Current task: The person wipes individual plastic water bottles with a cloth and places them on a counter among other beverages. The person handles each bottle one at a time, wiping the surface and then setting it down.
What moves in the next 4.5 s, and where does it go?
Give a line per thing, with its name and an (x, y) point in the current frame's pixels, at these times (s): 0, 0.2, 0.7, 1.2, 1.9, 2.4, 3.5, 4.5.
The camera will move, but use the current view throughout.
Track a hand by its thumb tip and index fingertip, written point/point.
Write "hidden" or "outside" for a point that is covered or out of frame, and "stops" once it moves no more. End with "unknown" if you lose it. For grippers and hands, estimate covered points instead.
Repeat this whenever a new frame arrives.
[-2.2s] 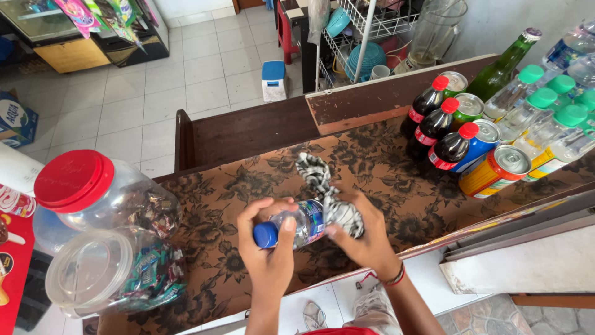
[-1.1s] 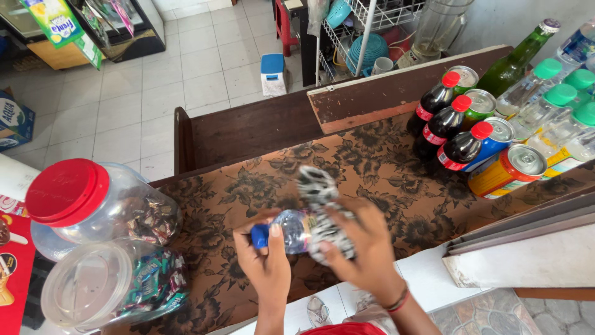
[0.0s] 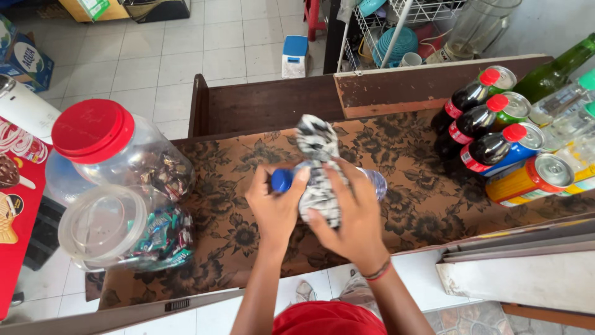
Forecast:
black and white checkered cloth: (319, 172) (362, 174) (334, 173) (348, 182) (346, 176) (419, 219) outside outside
small blue-capped water bottle: (330, 183) (317, 187) (334, 202) (321, 182) (325, 168) (352, 186) outside outside
left hand: (303, 171)/(290, 175) (276, 174)/(285, 175) (330, 192)/(300, 158) (315, 190)/(271, 137) (325, 150)/(311, 132) (392, 193)/(349, 153) outside outside
right hand: (314, 211)/(333, 169) (359, 182)/(369, 161) (349, 216)/(342, 181) (353, 192)/(348, 168) (335, 211)/(360, 162) (440, 233)/(431, 220) outside outside

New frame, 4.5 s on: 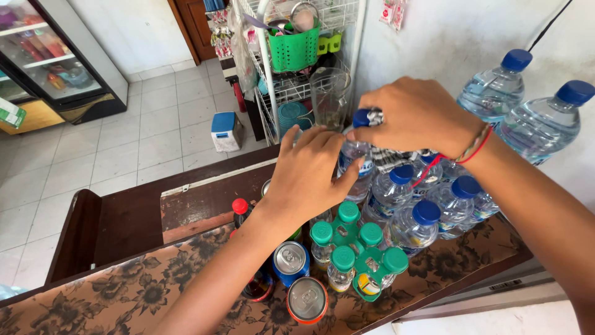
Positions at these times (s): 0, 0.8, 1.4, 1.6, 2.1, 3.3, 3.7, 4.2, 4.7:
black and white checkered cloth: (389, 154) (390, 152) (404, 142) (485, 128) (461, 234) hidden (279, 325) (223, 291) (172, 299)
small blue-capped water bottle: (355, 163) (359, 167) (365, 172) (362, 175) (362, 175) (362, 175) hidden hidden hidden
small blue-capped water bottle: (450, 212) (450, 212) (450, 212) (450, 212) (448, 204) (493, 205) (166, 332) (138, 312) (142, 326)
left hand: (357, 164)/(341, 138) (358, 177)/(343, 156) (363, 184)/(349, 155) (363, 194)/(351, 160) (377, 241)/(366, 200) (191, 294)/(196, 261) (118, 299)/(129, 275) (130, 306)/(139, 284) (119, 328)/(125, 302)
right hand: (353, 140)/(368, 121) (365, 157)/(371, 135) (365, 135)/(377, 110) (448, 136)/(463, 96) (446, 207)/(464, 174) (364, 304)/(370, 297) (281, 312)/(285, 304) (227, 293)/(238, 269) (169, 307)/(183, 284)

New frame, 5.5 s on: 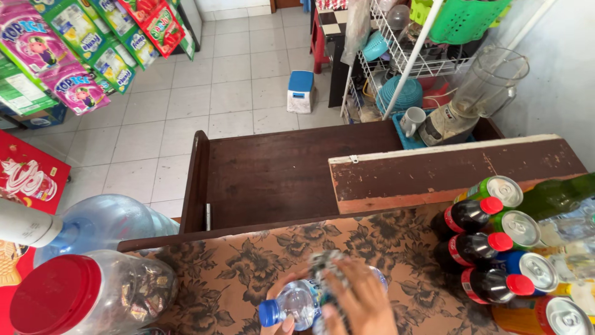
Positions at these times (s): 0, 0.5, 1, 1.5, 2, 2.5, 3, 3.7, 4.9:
black and white checkered cloth: (325, 279) (339, 283) (352, 278) (344, 287) (316, 282) (313, 280) (358, 295) outside outside
small blue-capped water bottle: (321, 296) (316, 299) (311, 287) (314, 281) (322, 278) (323, 281) (334, 296) outside outside
left hand: (287, 308)/(293, 276) (299, 309)/(296, 277) (277, 286)/(286, 277) (284, 265)/(295, 255) (295, 272)/(298, 252) (288, 296)/(295, 241) (321, 315)/(314, 272) outside/(348, 330) outside/(312, 303)
right hand: (329, 298)/(330, 272) (349, 292)/(345, 267) (355, 279)/(359, 254) (347, 286)/(353, 265) (309, 302)/(328, 256) (302, 313)/(329, 262) (366, 296)/(375, 259) outside/(383, 324) outside

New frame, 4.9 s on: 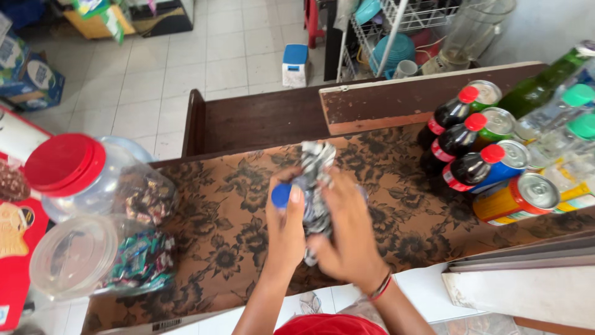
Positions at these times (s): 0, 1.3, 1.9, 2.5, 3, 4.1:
black and white checkered cloth: (317, 195) (351, 205) (332, 208) (351, 189) (378, 183) (378, 183)
small blue-capped water bottle: (314, 197) (341, 172) (286, 192) (301, 214) (363, 221) outside
left hand: (298, 191)/(303, 174) (348, 176)/(327, 147) (247, 194)/(251, 175) (247, 202)/(267, 176) (339, 190)/(354, 160) outside
right hand: (313, 230)/(326, 183) (346, 219)/(374, 168) (326, 231)/(337, 184) (344, 243)/(365, 179) (439, 266)/(461, 197) outside

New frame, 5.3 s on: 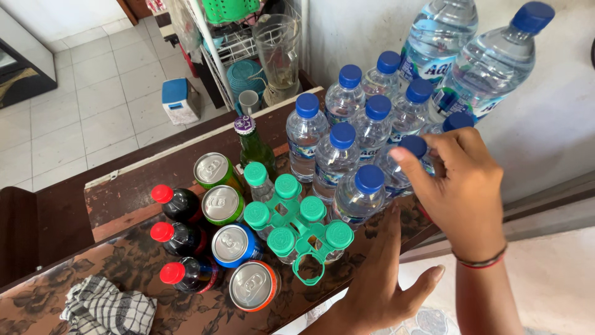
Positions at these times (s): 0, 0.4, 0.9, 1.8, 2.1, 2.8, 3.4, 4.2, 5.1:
black and white checkered cloth: (110, 308) (110, 308) (110, 308) (110, 308) (110, 308) (110, 308) (137, 301) outside outside
small blue-capped water bottle: (398, 175) (381, 183) (381, 183) (381, 183) (381, 183) hidden hidden hidden hidden
small blue-capped water bottle: (370, 137) (365, 139) (361, 138) (389, 49) (287, 93) (33, 330) (78, 329) outside outside
left hand: (438, 274)/(390, 212) (452, 308)/(424, 237) (374, 154)/(365, 114) (420, 68)/outside (264, 155)/outside outside outside outside outside
right hand: (392, 151)/(422, 138) (365, 120)/(383, 95) (363, 122)/(393, 111) outside unknown

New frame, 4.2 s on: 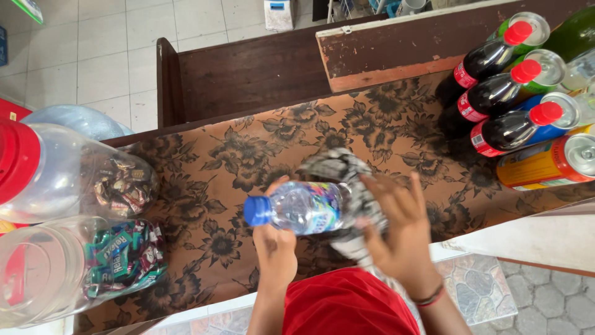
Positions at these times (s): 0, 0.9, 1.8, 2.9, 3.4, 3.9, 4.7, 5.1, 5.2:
black and white checkered cloth: (349, 200) (353, 203) (267, 221) (368, 193) (312, 201) (303, 215) (370, 195) (332, 231) (343, 246)
small blue-capped water bottle: (311, 207) (332, 202) (322, 228) (328, 210) (314, 205) (316, 211) (288, 232) (285, 273) (293, 269)
left hand: (288, 227)/(274, 185) (322, 214)/(304, 190) (255, 212)/(267, 207) (301, 234)/(278, 210) (299, 219)/(267, 164) (288, 231)/(294, 203) (212, 267)/(231, 228) (256, 326)/(261, 239) (268, 334)/(265, 236)
right hand: (354, 214)/(361, 175) (357, 210)/(354, 170) (268, 270)/(274, 213) (385, 203)/(373, 179) (310, 247)/(332, 173) (316, 257)/(328, 190) (369, 231)/(373, 206) (333, 268)/(331, 248) (325, 275)/(324, 253)

